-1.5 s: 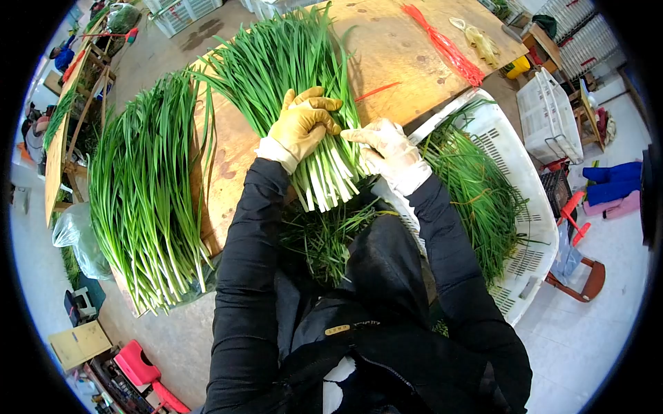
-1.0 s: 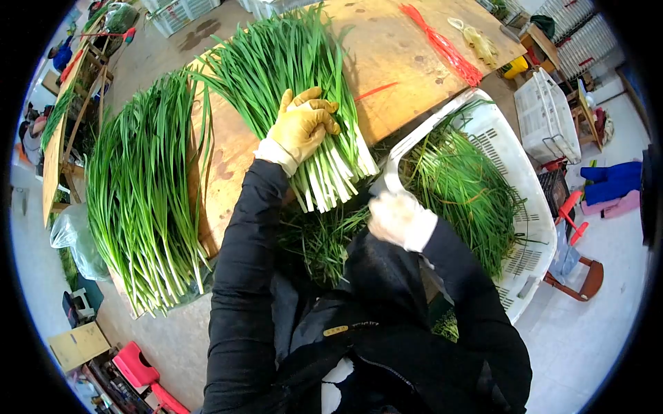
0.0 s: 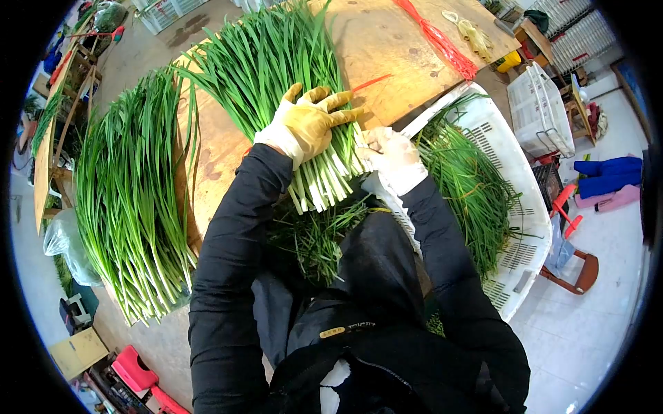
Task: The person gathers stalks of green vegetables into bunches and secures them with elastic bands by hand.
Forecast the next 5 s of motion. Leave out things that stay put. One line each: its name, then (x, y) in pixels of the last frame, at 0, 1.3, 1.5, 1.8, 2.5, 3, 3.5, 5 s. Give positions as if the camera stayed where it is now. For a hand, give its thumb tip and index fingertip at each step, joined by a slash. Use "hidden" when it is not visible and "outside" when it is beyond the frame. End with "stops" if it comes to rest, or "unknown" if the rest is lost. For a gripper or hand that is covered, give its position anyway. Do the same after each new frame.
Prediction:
left hand: (324, 126)/(363, 109) (324, 128)/(363, 109) (323, 124)/(365, 107) (325, 125)/(362, 108) (319, 125)/(359, 108) (324, 120)/(346, 90) (204, 319)/(203, 310) (151, 292)/(147, 276)
right hand: (359, 156)/(366, 142) (388, 132)/(387, 136) (414, 193)/(400, 186) (379, 170)/(367, 149) (349, 227)/(329, 193) (309, 247)/(300, 224) (280, 199)/(275, 182) (146, 231)/(170, 215)

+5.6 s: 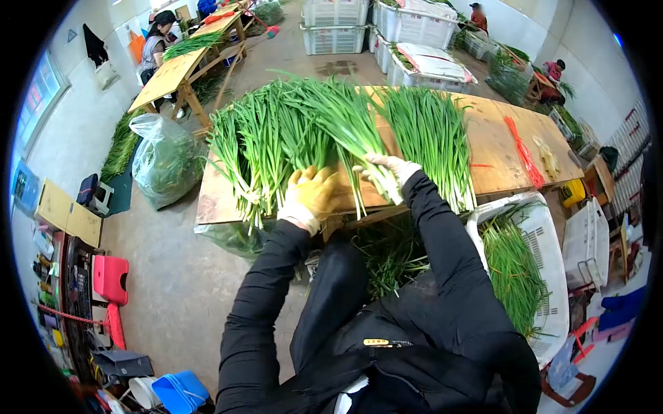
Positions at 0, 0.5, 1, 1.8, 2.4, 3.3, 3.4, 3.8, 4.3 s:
bunch of green garlic chives: (350, 129) (401, 117) (371, 143) (417, 92) (391, 70) (279, 66) (282, 62) (354, 82) (368, 142)
left hand: (334, 197)/(335, 176) (389, 173)/(376, 159) (390, 165)/(388, 170) (454, 144)/(425, 108) (416, 120)/(396, 79) (347, 100)/(339, 78) (342, 98)/(341, 76) (365, 79)/(368, 80) (386, 188)/(383, 186)
right hand: (371, 156)/(363, 162) (395, 157)/(399, 142) (368, 193)/(397, 159) (407, 183)/(454, 136) (373, 137)/(393, 73) (328, 176)/(331, 159) (337, 177)/(336, 155) (344, 210)/(339, 195) (359, 198)/(356, 192)

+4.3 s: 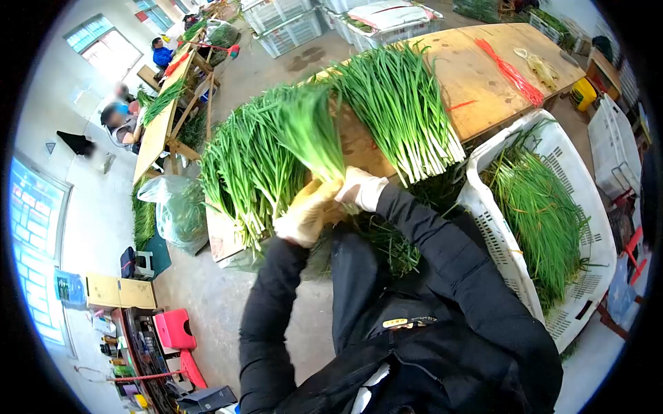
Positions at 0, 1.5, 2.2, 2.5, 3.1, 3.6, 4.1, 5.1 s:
bunch of green garlic chives: (314, 140) (333, 121) (412, 98) (420, 93) hidden hidden hidden hidden
left hand: (334, 184)/(340, 179) (337, 127)/(357, 105) (386, 63)/(362, 67) (403, 63)/(378, 43) (436, 120)/(436, 101) (435, 113)/(433, 93) (429, 135)/(431, 129) (426, 126)/(419, 96)
right hand: (333, 193)/(330, 187) (393, 213)/(396, 155) (431, 154)/(448, 118) (425, 148)/(447, 109) (486, 129)/(483, 123) (466, 142)/(459, 125) (449, 173)/(446, 161) (411, 242)/(395, 213)

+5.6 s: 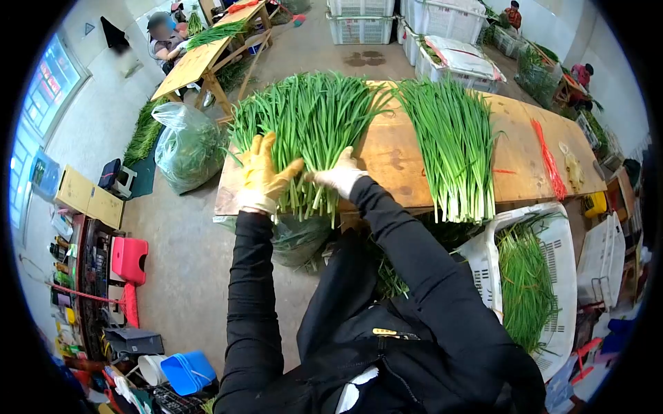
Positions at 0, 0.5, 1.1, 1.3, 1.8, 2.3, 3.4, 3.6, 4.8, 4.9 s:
bunch of green garlic chives: (337, 135) (368, 126) (363, 126) (360, 135) (382, 110) (383, 105) (355, 53) (369, 67) (391, 189) (389, 196)
left hand: (296, 165)/(273, 134) (306, 162)/(298, 138) (333, 177)/(336, 166) (344, 180)/(352, 171) (362, 192)/(363, 176) (404, 105)/(401, 99) (404, 84)/(393, 64) (411, 113)/(404, 92) (372, 212)/(401, 207) (386, 207)/(415, 192)
right hand: (314, 175)/(356, 147) (385, 162)/(379, 164) (364, 166)/(366, 171) (359, 165)/(360, 171) (393, 133)/(389, 138) (396, 192)/(425, 154) (369, 165)/(386, 120) (365, 170)/(381, 136) (414, 259)/(378, 259) (413, 275)/(369, 278)

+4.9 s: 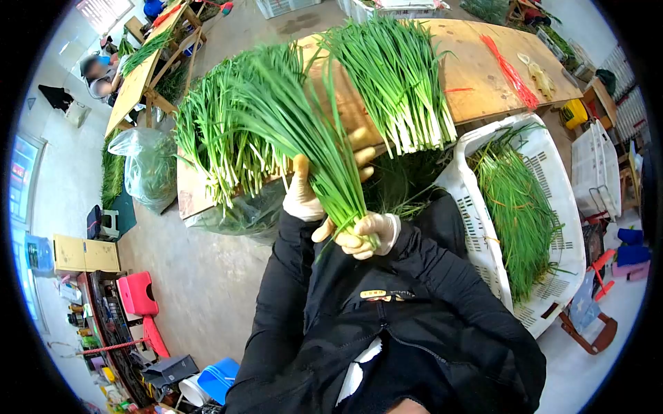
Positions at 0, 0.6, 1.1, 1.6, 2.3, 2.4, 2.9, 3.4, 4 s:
bunch of green garlic chives: (311, 145) (316, 138) (290, 147) (301, 146) (298, 156) (299, 155) (319, 132) (332, 174) (459, 58)
left hand: (306, 157)/(344, 132) (335, 144)/(346, 118) (301, 150)/(312, 113) (320, 154)/(326, 120) (305, 154)/(311, 122) (313, 155)/(316, 122) (340, 163)/(339, 155) (320, 179)/(349, 144) (479, 57)/(476, 55)
right hand: (362, 223)/(321, 237) (378, 216)/(362, 195) (409, 234)/(400, 208) (379, 206)/(373, 182) (459, 243)/(453, 227) (428, 251)/(427, 203) (361, 210)/(348, 210) (385, 249)/(356, 269) (468, 151)/(482, 120)

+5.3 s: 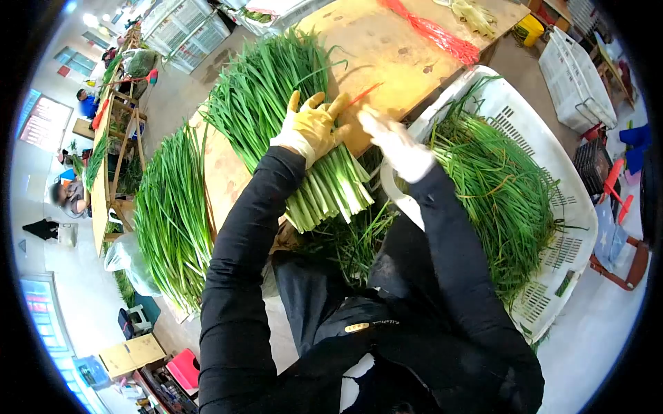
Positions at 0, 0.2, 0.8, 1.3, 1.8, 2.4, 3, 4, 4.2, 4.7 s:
left hand: (346, 127)/(344, 97) (338, 130)/(339, 104) (344, 137)/(353, 126) (342, 140)/(349, 123) (341, 136)/(351, 122) (337, 126)/(336, 92) (308, 160)/(283, 134) (279, 183)/(249, 166) (269, 168)/(237, 148) (271, 150)/(255, 131)
right hand: (370, 125)/(363, 110) (345, 124)/(336, 115) (330, 203)/(351, 149) (363, 170)/(364, 149) (359, 180)/(364, 181) (376, 138)/(365, 116) (304, 137)/(335, 102) (318, 118)/(337, 103) (298, 147)/(326, 102) (306, 149)/(328, 99)

